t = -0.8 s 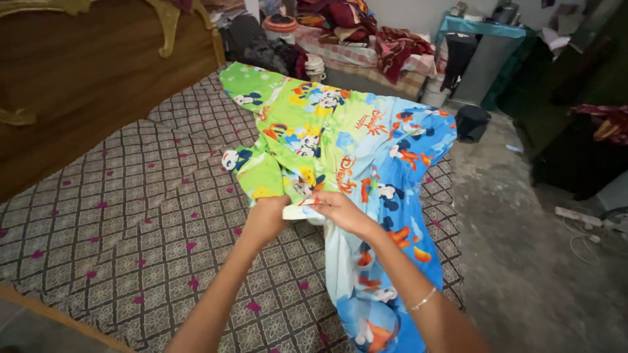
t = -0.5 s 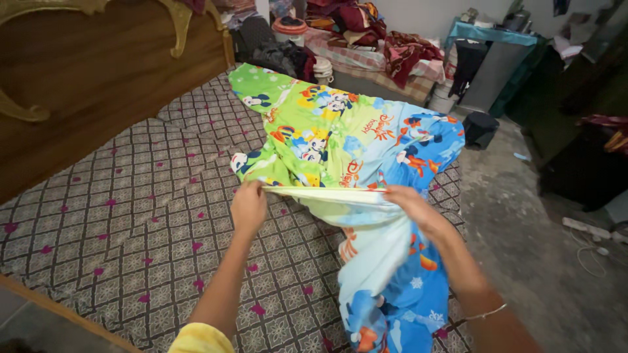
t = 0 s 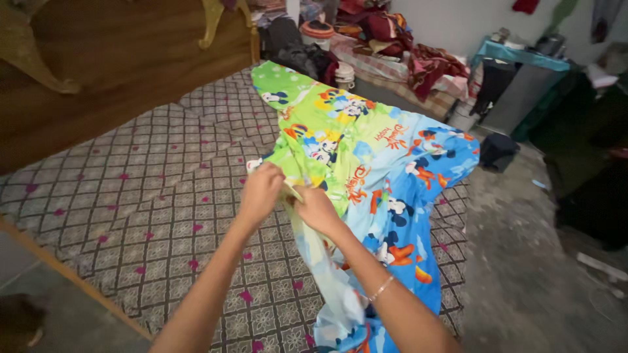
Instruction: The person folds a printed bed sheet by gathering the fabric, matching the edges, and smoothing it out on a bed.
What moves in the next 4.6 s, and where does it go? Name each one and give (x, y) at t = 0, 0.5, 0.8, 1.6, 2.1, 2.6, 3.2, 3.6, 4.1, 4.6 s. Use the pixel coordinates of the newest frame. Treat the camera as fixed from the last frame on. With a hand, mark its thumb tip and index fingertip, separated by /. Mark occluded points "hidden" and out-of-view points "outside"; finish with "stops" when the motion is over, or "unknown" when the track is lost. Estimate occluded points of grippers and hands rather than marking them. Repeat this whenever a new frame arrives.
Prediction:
green and blue cartoon-print bed sheet: (365, 181) (354, 180) (324, 174) (290, 172) (280, 173) (296, 171) (280, 158) (255, 147) (209, 148) (209, 146)
left hand: (278, 176)/(280, 177) (247, 174)/(247, 173) (256, 160)/(256, 163) (210, 154)/(213, 155) (195, 169)/(195, 158) (182, 115)/(195, 117) (192, 120)/(195, 98) (204, 150)/(206, 146) (116, 80)/(128, 80) (105, 101)/(130, 122)
right hand: (288, 202)/(290, 190) (295, 163)/(289, 164) (248, 189)/(254, 155) (254, 174)/(261, 173) (212, 160)/(206, 155) (212, 167)/(223, 145) (198, 127)/(197, 116) (207, 133)/(201, 134) (151, 118)/(160, 90) (88, 92)/(88, 94)

